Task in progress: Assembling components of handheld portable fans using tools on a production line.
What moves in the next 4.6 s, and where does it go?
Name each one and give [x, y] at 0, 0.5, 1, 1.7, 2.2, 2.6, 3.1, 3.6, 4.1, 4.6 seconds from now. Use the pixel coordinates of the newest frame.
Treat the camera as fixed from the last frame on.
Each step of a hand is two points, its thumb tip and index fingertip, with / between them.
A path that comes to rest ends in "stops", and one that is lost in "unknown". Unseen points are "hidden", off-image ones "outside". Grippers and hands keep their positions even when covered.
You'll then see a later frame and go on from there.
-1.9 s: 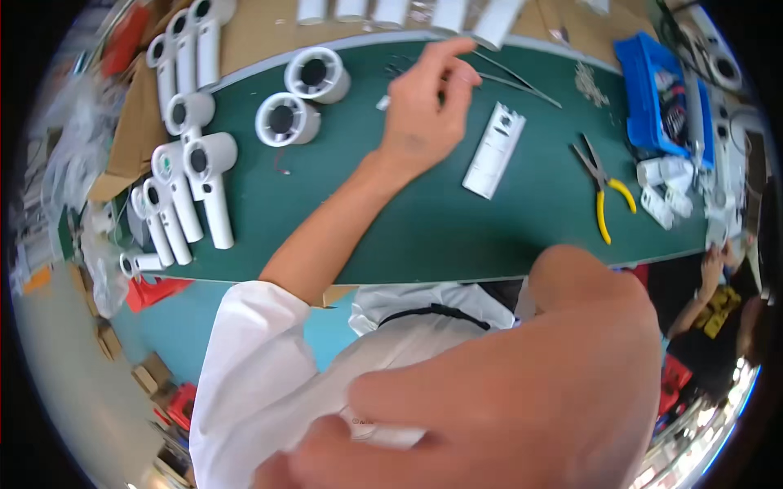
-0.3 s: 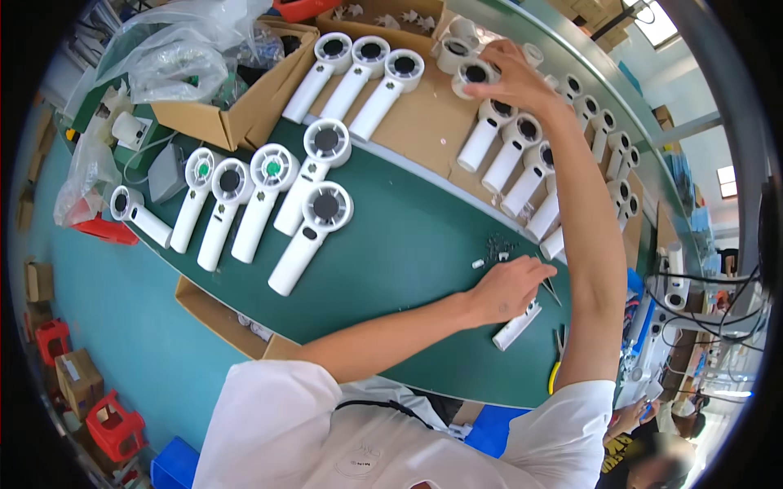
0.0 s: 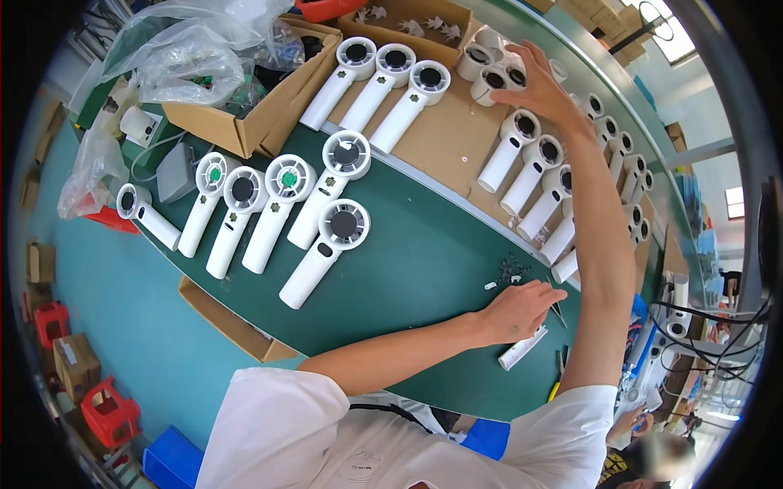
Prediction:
left hand: [543, 310]/[560, 294] [532, 292]/[539, 286] [565, 270]/[579, 244] [646, 185]/[634, 129] [637, 215]/[628, 161] [634, 232]/[635, 185] [630, 308]/[667, 213] [626, 369]/[677, 287] [650, 352]/[643, 335] [657, 301]/[664, 252]
right hand: [495, 96]/[508, 47] [505, 105]/[525, 78] [573, 354]/[616, 348] [622, 351]/[630, 290] [632, 359]/[609, 332] [624, 366]/[601, 342] [610, 374]/[598, 350] [598, 371]/[592, 341] [583, 405]/[592, 383] [607, 398]/[634, 387]

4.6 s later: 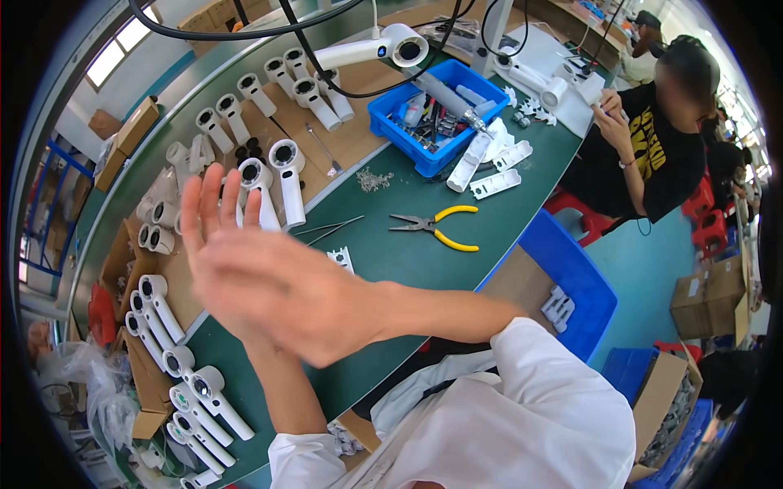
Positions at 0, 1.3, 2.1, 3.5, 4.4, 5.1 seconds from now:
white plastic handle cover: [495, 185] [488, 185] [392, 238] [211, 244] [221, 247] [217, 239]
white handheld fan with blue battery: hidden [549, 171] [549, 171] [201, 174] stops
left hand: [182, 234]/[184, 185] [354, 222]/[349, 188] [389, 222]/[390, 203] [234, 231]/[246, 223] [250, 236]/[252, 224] [254, 225]/[241, 203]
right hand: [249, 324]/[213, 306] [504, 194]/[501, 182] [513, 206]/[520, 182] [237, 136]/[224, 146] [258, 123]/[202, 157] [256, 129]/[209, 152]

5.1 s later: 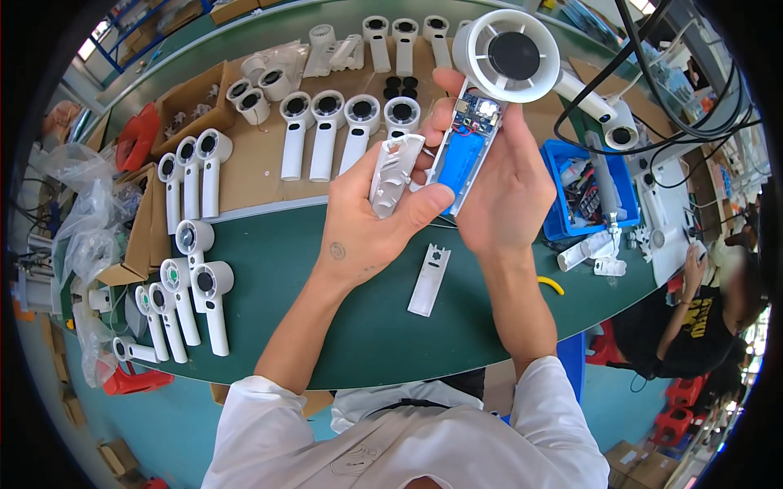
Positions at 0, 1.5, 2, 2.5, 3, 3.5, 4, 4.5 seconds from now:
white plastic handle cover: [393, 174] [376, 161] [372, 149] [371, 137] [395, 156] [392, 158] stops
white handheld fan with blue battery: [481, 109] [488, 97] [474, 97] [463, 99] [429, 107] [409, 117] stops
left hand: [448, 196]/[433, 154] [350, 133]/[397, 140] [340, 121]/[384, 119] [364, 140]/[361, 102] [417, 171]/[390, 122] [415, 170]/[389, 123] [411, 170]/[383, 123] [418, 180]/[384, 131]
right hand: [521, 110]/[445, 77] [517, 102]/[454, 68] [510, 98]/[453, 68] [498, 100]/[451, 71] [476, 109]/[422, 78] [460, 125]/[403, 88] [447, 129]/[391, 92] [442, 134]/[388, 91]

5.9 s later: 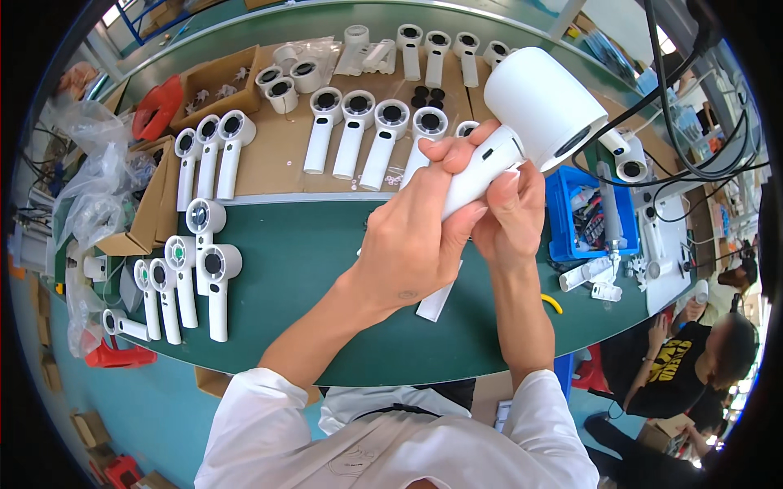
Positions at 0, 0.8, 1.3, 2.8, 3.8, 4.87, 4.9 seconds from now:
white plastic handle cover: [475, 181] [445, 171] [482, 191] [449, 166] [429, 149] [389, 239] [389, 238]
white handheld fan with blue battery: [508, 144] [461, 135] [527, 143] [463, 125] [437, 118] [391, 212] [391, 212]
metal tweezers: [464, 228] [464, 228] [464, 228] [464, 228] [464, 228] [482, 230] [480, 230]
left hand: [473, 204]/[456, 152] [452, 189]/[450, 154] [475, 203]/[464, 155] [449, 184]/[446, 144] [431, 168]/[439, 152] [401, 230]/[398, 226] [403, 231]/[400, 226]
right hand: [516, 181]/[466, 130] [480, 161]/[436, 118] [529, 179]/[477, 89] [470, 170]/[439, 123] [444, 148]/[423, 111] [493, 228]/[495, 220] [489, 227]/[492, 219]

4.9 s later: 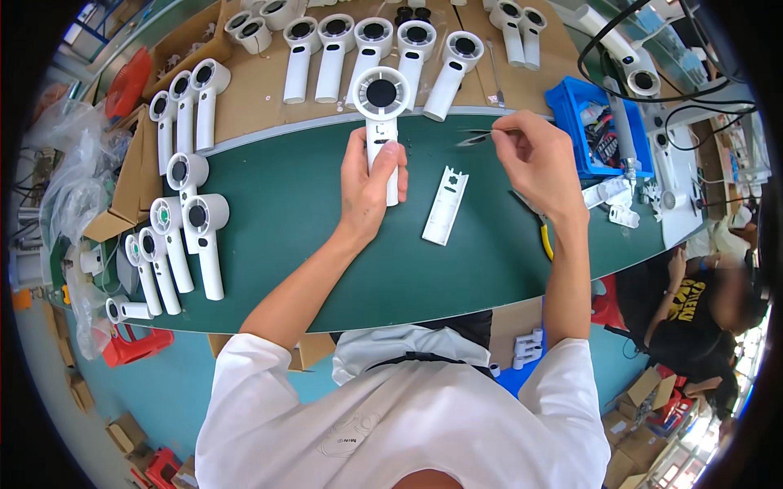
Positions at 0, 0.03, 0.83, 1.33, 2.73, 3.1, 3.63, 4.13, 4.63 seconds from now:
white plastic handle cover: [383, 156] [383, 155] [402, 174] stops
white handheld fan with blue battery: [382, 127] [382, 127] [404, 149] stops
metal tweezers: [487, 134] [484, 135] [477, 171] [465, 167] [464, 172] [477, 158] [466, 166] [465, 168] [459, 167]
left hand: [395, 144]/[392, 142] [397, 145]/[394, 142] [423, 163]/[417, 154] stops
right hand: [498, 136]/[500, 128] [495, 136]/[496, 127] [456, 164]/[459, 148] [435, 167]/[438, 147] [443, 163]/[439, 154] [459, 159]/[463, 142] [441, 165]/[442, 149] [447, 167]/[435, 154] [443, 167]/[434, 155]

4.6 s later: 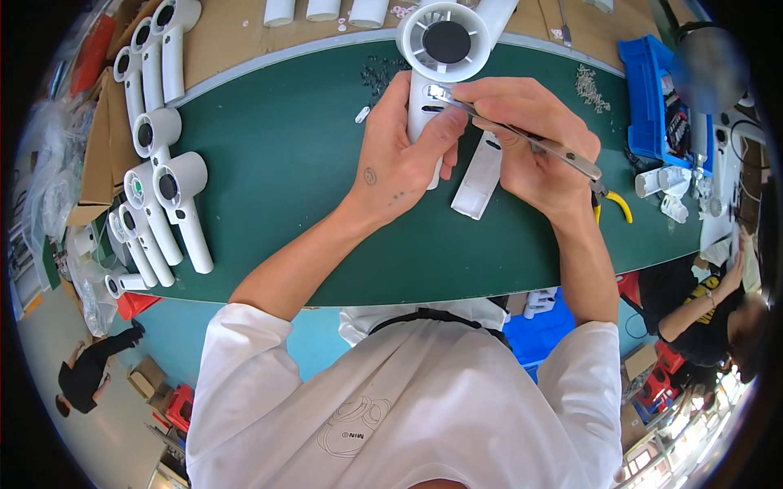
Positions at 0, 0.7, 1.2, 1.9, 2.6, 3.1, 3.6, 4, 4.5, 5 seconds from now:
white plastic handle cover: [427, 123] [414, 112] [412, 108] [427, 119] [455, 30] [415, 24] [400, 19] [317, 7] hidden hidden
white handheld fan with blue battery: [434, 90] [414, 76] [412, 74] [430, 84] outside [475, 0] [415, 66] [332, 59] outside [430, 22]
metal tweezers: [519, 131] [550, 106] [545, 110] [536, 116] stops
gray electric screwdriver: [699, 134] [699, 134] [699, 134] [699, 134] [699, 134] [699, 134] [702, 122] [717, 239] [726, 122] [709, 135]
left hand: [463, 116]/[452, 102] [447, 98]/[434, 86] [453, 99]/[435, 85] [457, 114]/[454, 91] outside [440, 42]/outside [511, 31]/outside unknown
right hand: [491, 118]/[482, 105] [547, 105]/[552, 93] [495, 95]/[493, 84] [468, 105]/[463, 95] outside [656, 87]/[649, 88] [694, 136]/[704, 140] [719, 239]/[725, 199] unknown

